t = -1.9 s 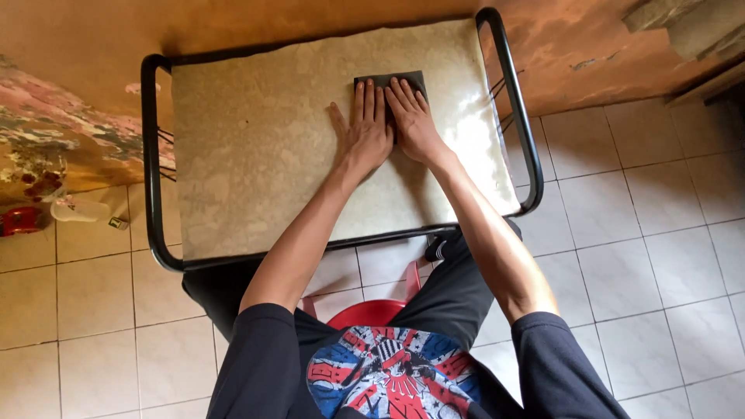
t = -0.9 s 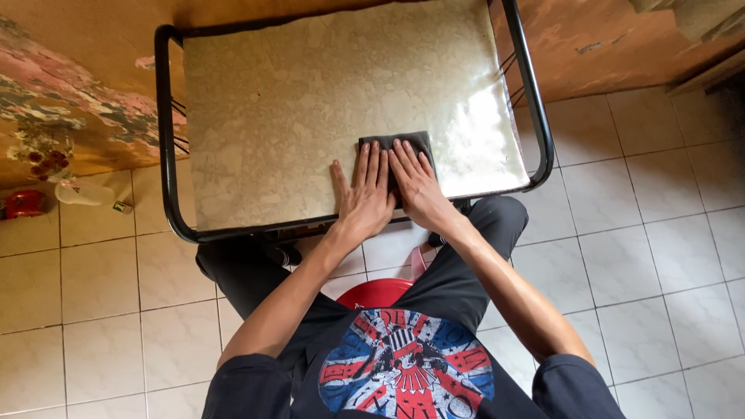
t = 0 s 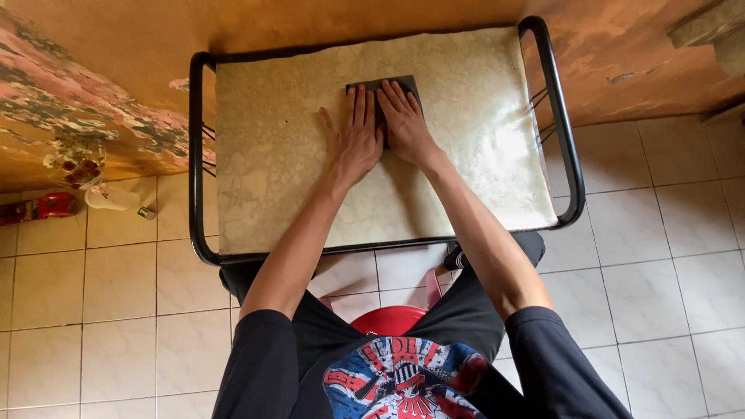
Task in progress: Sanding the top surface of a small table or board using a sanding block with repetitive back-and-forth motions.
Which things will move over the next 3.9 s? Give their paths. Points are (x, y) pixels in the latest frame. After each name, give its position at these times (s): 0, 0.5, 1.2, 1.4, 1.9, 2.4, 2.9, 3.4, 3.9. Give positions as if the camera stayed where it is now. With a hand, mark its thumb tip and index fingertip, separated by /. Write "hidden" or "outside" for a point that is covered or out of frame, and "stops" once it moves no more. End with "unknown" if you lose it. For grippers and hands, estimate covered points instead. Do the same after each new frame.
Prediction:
dark gray folded sanding pad: (384, 108) (384, 63) (388, 78) (385, 114) (371, 183) (362, 201) (352, 202) (349, 179) (348, 137)
left hand: (381, 126)/(372, 93) (383, 77)/(374, 48) (385, 97)/(377, 66) (380, 134)/(373, 101) (369, 206)/(360, 170) (355, 224)/(350, 187) (344, 221)/(339, 185) (339, 196)/(334, 161) (341, 153)/(334, 119)
right hand: (387, 125)/(376, 92) (390, 79)/(379, 44) (390, 97)/(380, 62) (387, 133)/(378, 98) (375, 201)/(364, 167) (364, 226)/(354, 186) (356, 222)/(342, 184) (354, 194)/(338, 161) (353, 151)/(338, 119)

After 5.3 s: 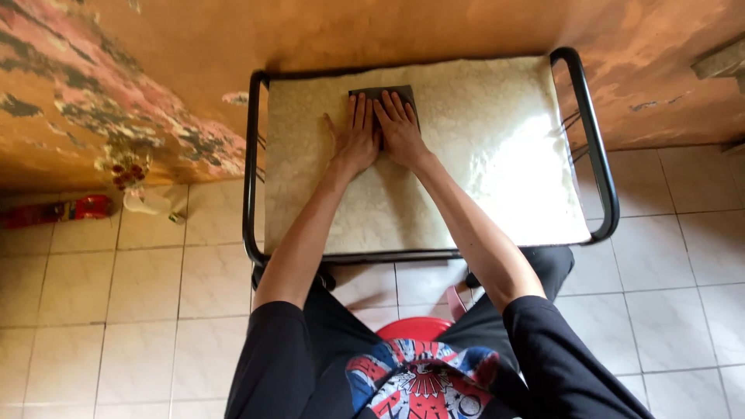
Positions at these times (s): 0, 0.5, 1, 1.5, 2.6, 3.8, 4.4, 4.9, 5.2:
dark gray folded sanding pad: (383, 115) (369, 213) (363, 234) (362, 229) (350, 132) (348, 111) (330, 224) (324, 228) (323, 229)
left hand: (378, 129)/(371, 102) (361, 231)/(356, 198) (356, 250)/(350, 216) (359, 242)/(355, 209) (349, 142)/(341, 113) (349, 121)/(341, 96) (330, 242)/(322, 209) (306, 248)/(309, 233) (308, 239)/(307, 236)
right hand: (387, 131)/(373, 102) (374, 231)/(359, 199) (374, 248)/(354, 222) (377, 243)/(356, 214) (359, 148)/(342, 115) (356, 126)/(341, 95) (343, 243)/(324, 211) (349, 253)/(342, 238) (344, 244)/(342, 238)

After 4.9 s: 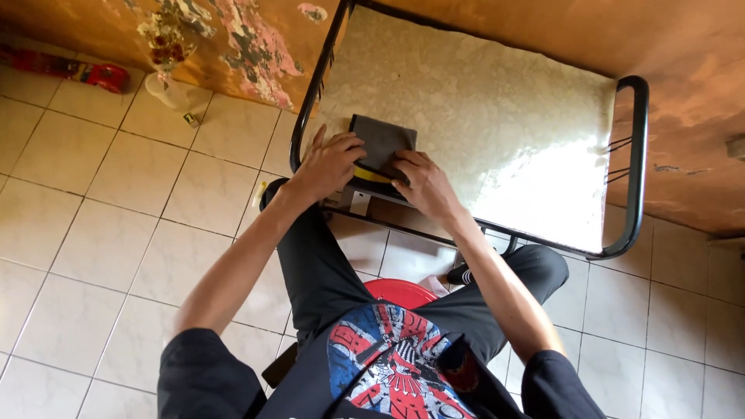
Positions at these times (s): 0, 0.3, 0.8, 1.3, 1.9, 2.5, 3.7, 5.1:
dark gray folded sanding pad: (380, 150) (381, 149) (380, 153) (381, 154) (380, 154) (380, 155) (400, 53) (360, 142)
left hand: (357, 162)/(363, 151) (365, 154)/(363, 151) (357, 170)/(359, 164) (355, 170)/(359, 164) (363, 169)/(357, 165) (378, 172)/(381, 133) (409, 55)/(403, 27) (353, 164)/(354, 138)
right hand: (393, 183)/(392, 166) (395, 171)/(394, 165) (402, 183)/(401, 173) (408, 177)/(406, 178) (404, 189)/(404, 179) (392, 168)/(387, 158) (409, 57)/(406, 32) (378, 155)/(368, 137)

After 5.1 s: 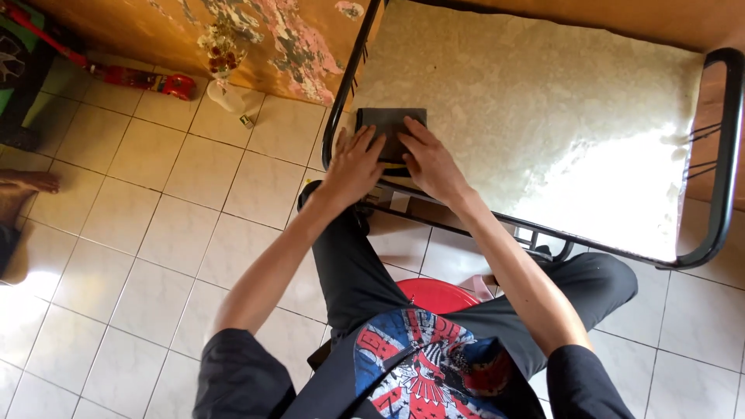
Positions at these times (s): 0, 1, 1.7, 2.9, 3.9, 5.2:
dark gray folded sanding pad: (390, 141) (387, 141) (379, 147) (382, 113) (411, 8) (396, 134)
left hand: (383, 164)/(385, 137) (365, 167)/(369, 157) (387, 177)/(386, 131) (379, 148)/(378, 112) (406, 38)/(405, 0) (395, 152)/(394, 133)
right hand: (409, 155)/(398, 136) (414, 175)/(413, 166) (399, 166)/(384, 148) (392, 139)/(378, 119) (417, 25)/(407, 3) (412, 149)/(398, 135)

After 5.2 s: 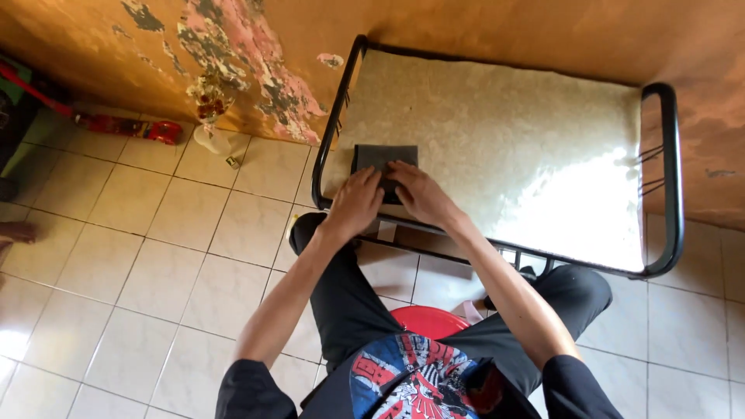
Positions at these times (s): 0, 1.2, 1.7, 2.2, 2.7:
dark gray folded sanding pad: (383, 173) (359, 177) (359, 176) (375, 140) (388, 82)
left hand: (383, 190)/(381, 173) (352, 188)/(355, 156) (352, 188)/(355, 156) (369, 149)/(373, 118) (378, 93)/(386, 62)
right hand: (399, 186)/(385, 175) (357, 193)/(354, 160) (359, 192)/(354, 160) (383, 158)/(372, 121) (391, 93)/(384, 63)

